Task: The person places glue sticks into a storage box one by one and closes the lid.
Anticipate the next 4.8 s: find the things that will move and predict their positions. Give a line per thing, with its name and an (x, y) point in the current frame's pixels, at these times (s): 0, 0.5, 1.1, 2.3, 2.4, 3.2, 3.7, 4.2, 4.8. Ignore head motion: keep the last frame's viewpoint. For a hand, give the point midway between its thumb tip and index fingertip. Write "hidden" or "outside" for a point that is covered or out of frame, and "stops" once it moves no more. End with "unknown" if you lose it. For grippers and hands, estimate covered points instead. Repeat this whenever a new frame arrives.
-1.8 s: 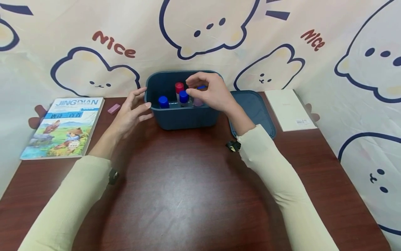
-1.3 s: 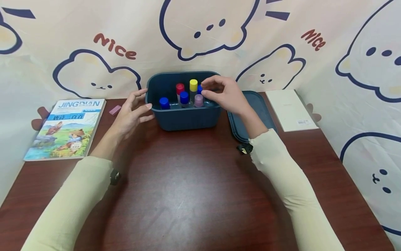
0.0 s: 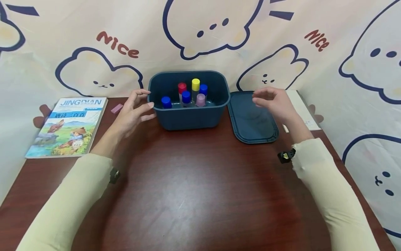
dark blue storage box lid: (253, 117) (253, 117) (253, 117) (253, 116) (254, 116) (255, 112) (256, 109) (257, 96) (260, 80)
right hand: (249, 97) (263, 104) (270, 113) (272, 120) (272, 119) (273, 112) (274, 109) (278, 101) (285, 85)

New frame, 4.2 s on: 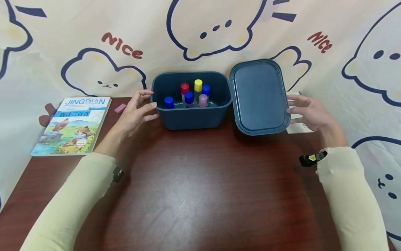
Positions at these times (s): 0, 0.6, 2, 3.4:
dark blue storage box lid: (259, 97) (262, 81) (258, 70) (258, 54)
left hand: (151, 97) (151, 95) (210, 49) (209, 41)
right hand: (280, 102) (287, 86) (290, 73) (294, 68)

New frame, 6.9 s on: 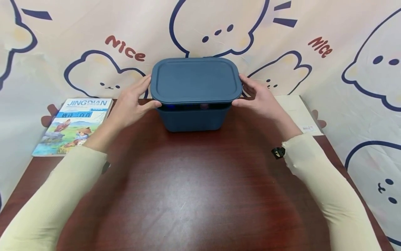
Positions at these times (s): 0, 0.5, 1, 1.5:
dark blue storage box lid: (196, 80) (194, 86) (192, 89) (192, 91)
left hand: (155, 88) (154, 93) (154, 98) (154, 100)
right hand: (231, 87) (226, 92) (223, 96) (223, 97)

